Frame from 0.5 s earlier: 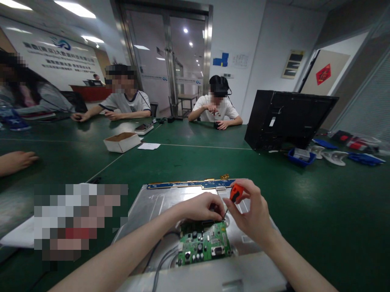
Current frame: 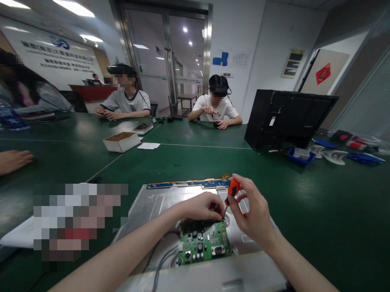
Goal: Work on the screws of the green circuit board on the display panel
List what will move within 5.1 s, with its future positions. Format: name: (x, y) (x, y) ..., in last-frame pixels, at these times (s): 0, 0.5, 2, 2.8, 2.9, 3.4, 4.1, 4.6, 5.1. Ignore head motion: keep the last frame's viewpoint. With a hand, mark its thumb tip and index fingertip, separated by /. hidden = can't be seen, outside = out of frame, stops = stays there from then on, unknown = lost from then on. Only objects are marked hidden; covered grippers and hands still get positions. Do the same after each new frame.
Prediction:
right hand: (232, 196)/(231, 178) (231, 197)/(227, 177) (234, 196)/(232, 183) (231, 199)/(232, 186) (230, 199)/(236, 188) (235, 196)/(229, 183) (232, 198)/(232, 189) (234, 196)/(230, 183) (232, 199)/(236, 187)

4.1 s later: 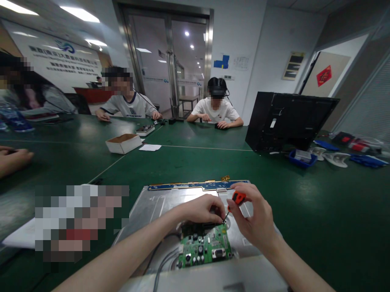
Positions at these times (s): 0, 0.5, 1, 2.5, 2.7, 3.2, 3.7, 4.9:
orange and black screwdriver: (236, 201) (231, 197) (235, 200) (235, 196) (232, 195) (234, 196) (235, 196) (232, 194)
right hand: (233, 200)/(233, 192) (235, 198)/(231, 185) (233, 201)/(237, 189) (234, 197)/(239, 182) (237, 195)/(235, 180) (233, 196)/(235, 183) (232, 197)/(236, 180) (233, 196)/(233, 178)

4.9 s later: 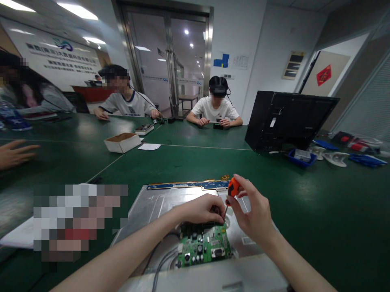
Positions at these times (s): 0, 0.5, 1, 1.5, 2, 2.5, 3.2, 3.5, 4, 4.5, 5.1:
orange and black screwdriver: (232, 193) (230, 193) (230, 193) (232, 193) (233, 193) (238, 194) (238, 195) (246, 189) (280, 206) (272, 216) (257, 221)
left hand: (223, 225)/(223, 222) (222, 225)/(223, 223) (223, 225)/(223, 222) (222, 224)/(223, 223) (223, 224)/(223, 223) (220, 208)/(223, 209) (199, 203)/(200, 205) (215, 218)/(218, 223) (227, 257)/(229, 260) (230, 257)/(231, 257) (225, 256)/(231, 253)
right hand: (233, 196)/(233, 177) (232, 196)/(231, 176) (232, 196)/(233, 175) (231, 195)/(232, 177) (230, 196)/(234, 178) (234, 195)/(243, 176) (234, 197)/(242, 178) (241, 191)/(253, 170) (270, 207)/(304, 179) (267, 219)/(280, 194) (254, 224)/(263, 205)

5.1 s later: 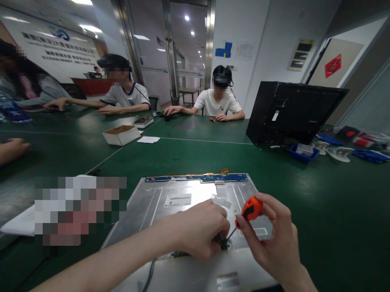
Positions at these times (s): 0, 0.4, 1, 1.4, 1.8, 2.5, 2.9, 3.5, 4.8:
orange and black screwdriver: (246, 215) (244, 216) (244, 218) (245, 218) (245, 219) (246, 219) (245, 221) (241, 224) (242, 222)
left hand: (214, 248)/(220, 246) (216, 250)/(217, 248) (221, 246)/(218, 247) (224, 246)/(226, 245) (224, 247)/(226, 246) (219, 249)/(224, 248) stops
right hand: (243, 218)/(252, 198) (242, 219)/(249, 199) (243, 221)/(250, 200) (243, 222)/(250, 202) (243, 222)/(250, 202) (243, 222)/(250, 203) (243, 225)/(250, 206) (246, 229)/(241, 211) (243, 228)/(243, 204)

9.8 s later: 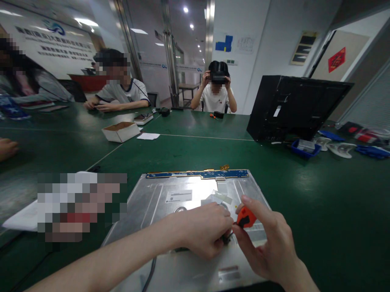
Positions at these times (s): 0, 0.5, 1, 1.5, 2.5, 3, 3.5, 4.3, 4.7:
left hand: (217, 244)/(216, 244) (217, 244)/(217, 246) (219, 245)/(220, 245) (218, 245)/(216, 246) (217, 247)/(216, 247) (217, 247)/(220, 245) (216, 245)/(219, 245) (201, 207)/(202, 209) (204, 207)/(205, 208)

